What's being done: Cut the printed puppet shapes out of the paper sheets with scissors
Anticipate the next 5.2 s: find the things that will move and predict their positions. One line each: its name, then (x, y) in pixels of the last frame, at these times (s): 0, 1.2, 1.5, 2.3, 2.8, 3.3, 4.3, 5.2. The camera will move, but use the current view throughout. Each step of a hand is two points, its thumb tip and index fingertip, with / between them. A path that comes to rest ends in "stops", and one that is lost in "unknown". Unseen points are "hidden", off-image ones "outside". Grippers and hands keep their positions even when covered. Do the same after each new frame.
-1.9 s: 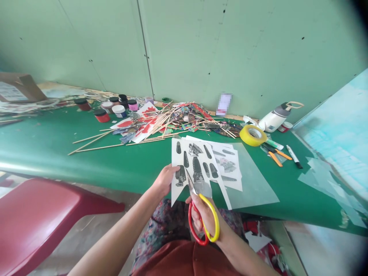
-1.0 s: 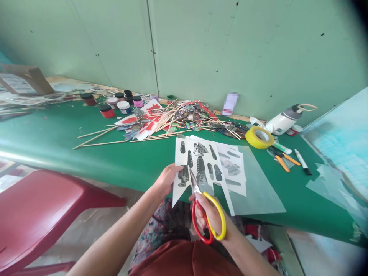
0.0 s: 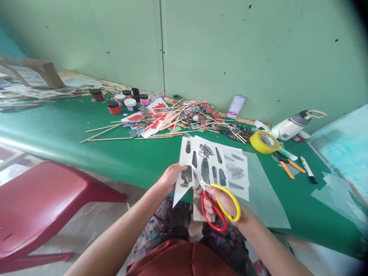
red and yellow scissors: (210, 193) (208, 194) (208, 193) (210, 190) (213, 172) (212, 166) (210, 153) (206, 143)
paper sheet with black puppet prints: (205, 170) (204, 169) (204, 169) (204, 167) (200, 166) (201, 166) (200, 165) (203, 162)
left hand: (188, 169)/(190, 167) (187, 169)/(189, 167) (188, 168)/(189, 166) (193, 165)/(193, 166) (191, 163)/(191, 165) (191, 157)/(191, 162) (191, 155)/(192, 159) (190, 153)/(190, 154)
right hand: (206, 185)/(200, 195) (202, 188)/(201, 197) (204, 188)/(202, 197) (206, 190)/(202, 192) (214, 172)/(214, 179) unknown

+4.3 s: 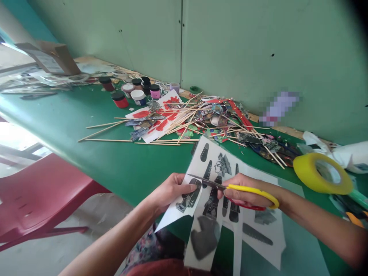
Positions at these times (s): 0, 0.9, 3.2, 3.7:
red and yellow scissors: (230, 191) (226, 167) hidden hidden
left hand: (199, 187)/(201, 190) (199, 181)/(200, 180) unknown
right hand: (224, 193)/(222, 203) (216, 170)/(217, 174) unknown

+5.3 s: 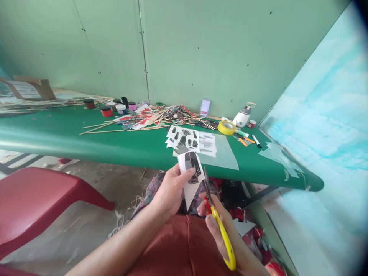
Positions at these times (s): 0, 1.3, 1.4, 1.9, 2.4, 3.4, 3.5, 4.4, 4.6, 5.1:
red and yellow scissors: (212, 209) (237, 111) (222, 122) (214, 150) (215, 149) (215, 153) (215, 154) (214, 140) (210, 136) (211, 136)
paper sheet with black puppet prints: (183, 140) (195, 105) (187, 107) (181, 133) stops
small printed puppet paper piece: (191, 173) (160, 146) (157, 143) (172, 129) (181, 119) (188, 123) (187, 126) (178, 131) stops
translucent plastic sheet: (219, 153) (227, 114) (217, 126) (209, 139) stops
paper sheet with gray puppet prints: (206, 144) (213, 115) (212, 117) (205, 134) stops
left hand: (198, 168)/(198, 167) (165, 143)/(163, 146) (162, 140)/(160, 143) (176, 127)/(175, 127) (186, 120)/(184, 119) (191, 125)/(190, 124) (191, 126)/(190, 125) (181, 133)/(178, 134) (181, 132)/(177, 133) (178, 132)/(176, 131)
right hand: (205, 216)/(201, 200) (229, 108)/(230, 108) (222, 124)/(218, 123) (215, 151)/(209, 147) (216, 152)/(209, 146) (217, 158)/(211, 150) (216, 160)/(210, 151) (212, 141)/(214, 140) (209, 138)/(210, 134) (240, 136)/(242, 134)

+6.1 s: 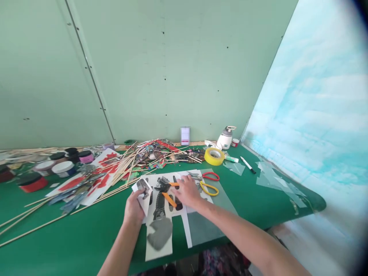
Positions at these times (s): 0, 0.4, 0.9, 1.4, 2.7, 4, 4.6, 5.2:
red and yellow scissors: (204, 181) (203, 183) (205, 186) (237, 222) (211, 275) outside stops
small printed puppet paper piece: (143, 192) (144, 191) (136, 188) (173, 253) (181, 237) (180, 243) stops
left hand: (145, 190)/(144, 187) (148, 189)/(145, 186) (142, 186)/(140, 181) (182, 246)/(177, 242) (184, 226)/(186, 226) (184, 234)/(186, 237) stops
right hand: (174, 189)/(179, 182) (202, 185)/(201, 178) (205, 186)/(204, 181) (230, 219)/(218, 212) outside/(192, 256) outside outside outside

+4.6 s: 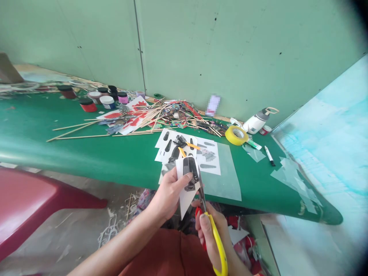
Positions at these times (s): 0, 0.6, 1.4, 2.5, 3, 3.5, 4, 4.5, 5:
red and yellow scissors: (206, 214) (206, 214) (206, 213) (207, 214) (206, 213) (206, 210) (205, 209) (214, 195) (223, 183)
small printed puppet paper piece: (189, 179) (188, 180) (188, 180) (191, 184) (190, 183) (192, 185) (191, 185) (190, 186) (189, 199)
left hand: (195, 172)/(194, 177) (196, 174)/(194, 177) (195, 174)/(194, 177) (197, 178)/(196, 182) (196, 179)/(196, 183) (198, 180)/(198, 184) (198, 180)/(198, 184) (197, 181)/(196, 183) (199, 197)/(201, 194)

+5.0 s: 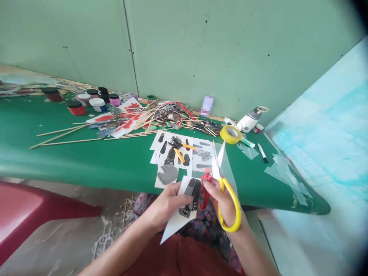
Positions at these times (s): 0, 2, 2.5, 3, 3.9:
red and yellow scissors: (220, 182) hidden (203, 211) stops
left hand: (196, 199)/(198, 195) (196, 183)/(194, 185) stops

